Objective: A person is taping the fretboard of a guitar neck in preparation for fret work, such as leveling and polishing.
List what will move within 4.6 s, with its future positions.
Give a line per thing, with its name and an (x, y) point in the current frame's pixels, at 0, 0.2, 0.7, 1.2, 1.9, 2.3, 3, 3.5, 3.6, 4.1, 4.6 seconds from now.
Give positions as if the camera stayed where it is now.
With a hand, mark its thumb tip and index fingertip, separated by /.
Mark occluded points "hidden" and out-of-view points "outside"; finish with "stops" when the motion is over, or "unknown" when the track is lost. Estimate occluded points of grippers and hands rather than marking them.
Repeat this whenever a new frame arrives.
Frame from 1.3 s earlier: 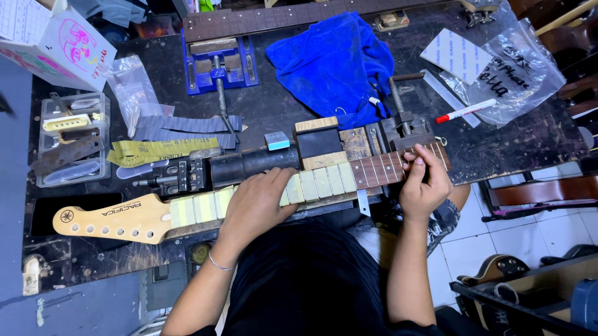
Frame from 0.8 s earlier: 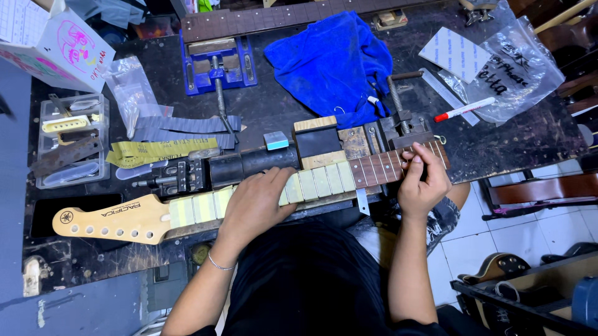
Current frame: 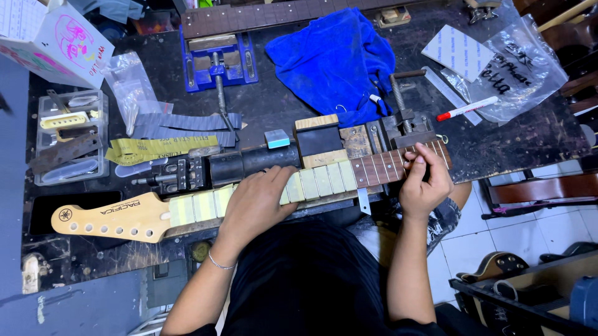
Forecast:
left hand: (293, 210)/(293, 173) (292, 209)/(293, 172) (299, 211)/(297, 165) (315, 203)/(304, 174) (327, 198)/(311, 178) (320, 203)/(309, 168) (287, 195)/(286, 184) (270, 215)/(267, 168) (276, 217)/(266, 172) (295, 204)/(289, 166) (301, 192)/(295, 178)
right hand: (422, 154)/(416, 145) (424, 154)/(417, 145) (347, 195)/(341, 152) (341, 197)/(338, 172) (345, 196)/(340, 173) (344, 195)/(331, 162) (345, 196)/(326, 160) (336, 201)/(315, 150) (325, 207)/(310, 149) (304, 198)/(296, 174) (327, 203)/(318, 161)

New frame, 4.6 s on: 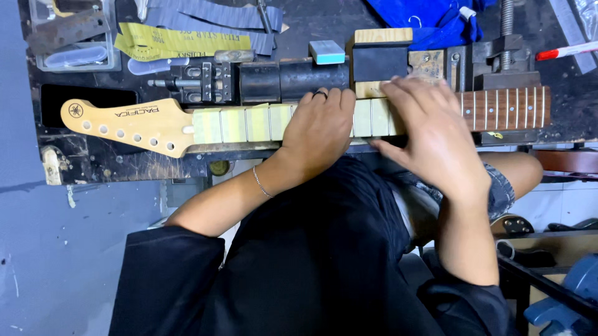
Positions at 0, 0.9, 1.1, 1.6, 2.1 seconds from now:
left hand: (345, 127)/(343, 109) (343, 113)/(343, 111) (343, 113)/(344, 110) (337, 125)/(346, 107) (347, 133)/(337, 83)
right hand: (378, 146)/(381, 91) (381, 119)/(381, 106) (382, 117)/(382, 107) (375, 133)/(378, 90) (504, 143)/(519, 137)

